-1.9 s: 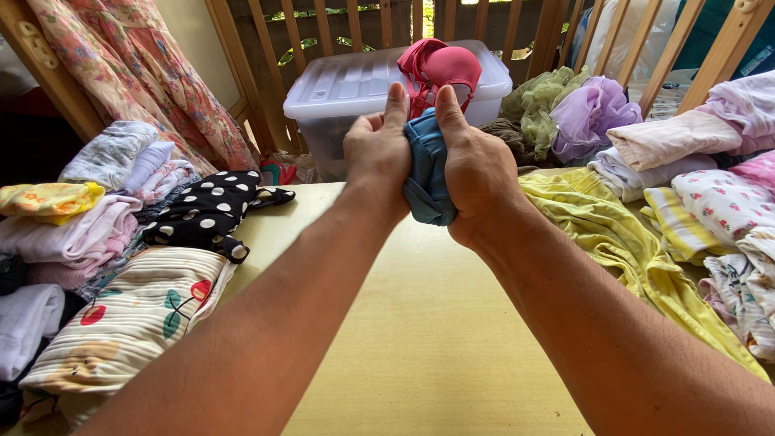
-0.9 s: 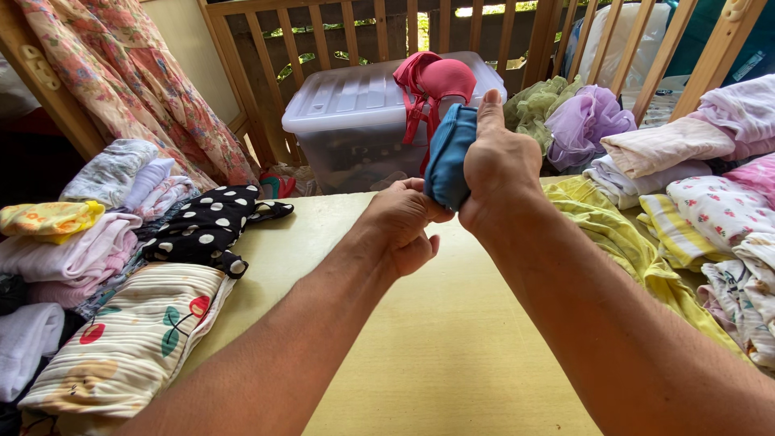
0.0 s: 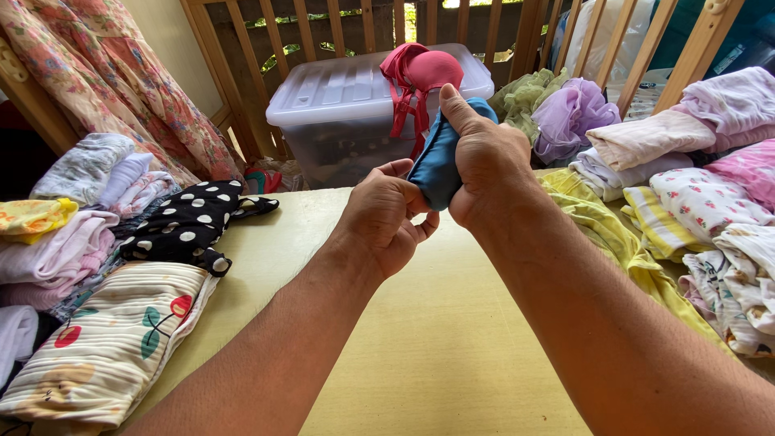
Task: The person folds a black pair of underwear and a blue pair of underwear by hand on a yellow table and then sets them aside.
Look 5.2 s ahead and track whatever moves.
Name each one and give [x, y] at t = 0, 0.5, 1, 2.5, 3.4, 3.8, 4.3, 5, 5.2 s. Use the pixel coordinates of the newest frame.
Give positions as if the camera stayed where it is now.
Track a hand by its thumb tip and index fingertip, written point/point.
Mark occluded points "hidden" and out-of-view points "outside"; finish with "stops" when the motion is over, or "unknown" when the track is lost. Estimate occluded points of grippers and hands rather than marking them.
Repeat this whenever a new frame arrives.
blue underwear: [441, 160] [443, 169] [450, 178] outside outside outside outside outside outside
left hand: [430, 195]/[412, 160] [440, 196]/[441, 144] [456, 237]/[464, 230] outside outside outside outside outside [66, 220]/[31, 222]
right hand: [455, 84]/[453, 116] [444, 91]/[440, 119] [444, 123]/[450, 127] outside/[30, 299] outside/[6, 354] outside outside [18, 329]/[42, 330] [82, 268]/[94, 271]

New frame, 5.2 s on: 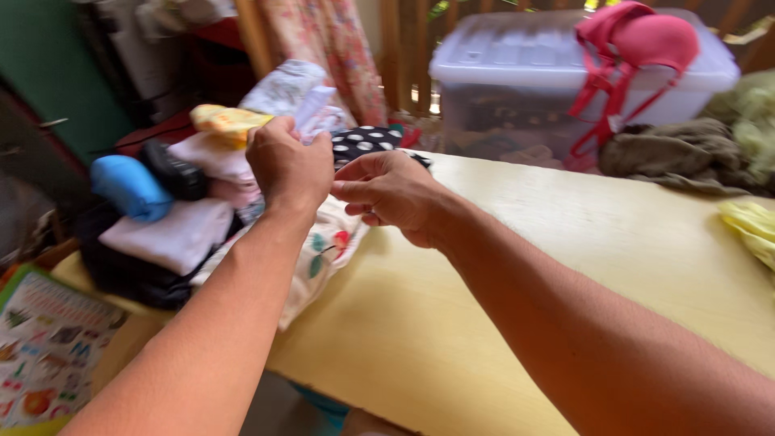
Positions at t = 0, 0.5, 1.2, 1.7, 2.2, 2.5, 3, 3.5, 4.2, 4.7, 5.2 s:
black shorts-style underwear: hidden hidden hidden hidden [566, 109] [629, 92] [600, 261] [625, 288] [653, 279] [711, 278] [671, 195]
white and striped clothes bunch: hidden hidden hidden hidden [641, 114] [743, 126] outside outside outside outside outside
left hand: [319, 134]/[295, 127] [435, 125]/[416, 112] [521, 148]/[514, 143] [534, 147]/[531, 145] [518, 160]/[513, 144] [561, 156]/[520, 137] [581, 198]/[609, 209] [589, 218]/[629, 227] [604, 213]/[624, 212] [698, 192]/[750, 169] [572, 53]/[552, 15]
right hand: [332, 185]/[332, 188] [454, 129]/[453, 135] [548, 184]/[535, 186] [552, 181]/[550, 186] [623, 68]/[605, 69] [726, 51]/[697, 48] [634, 296]/[599, 283] [698, 286]/[648, 243] outside [732, 194]/[703, 198] outside

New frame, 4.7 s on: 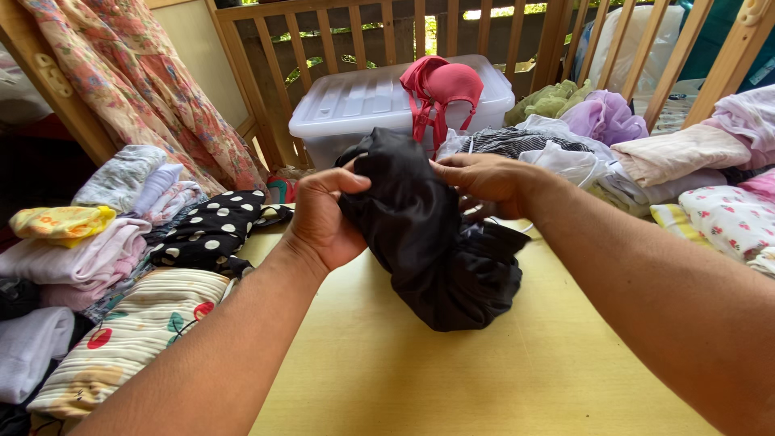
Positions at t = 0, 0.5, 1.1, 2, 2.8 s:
black shorts-style underwear: [430, 236] [379, 187] [386, 210] [392, 158] [407, 129]
left hand: [366, 184]/[392, 159] [246, 109]/[244, 82] outside/[394, 37] outside outside
right hand: [430, 174]/[429, 181] [485, 74]/[463, 59] [394, 99]/[341, 49] [487, 87]/[510, 94] outside

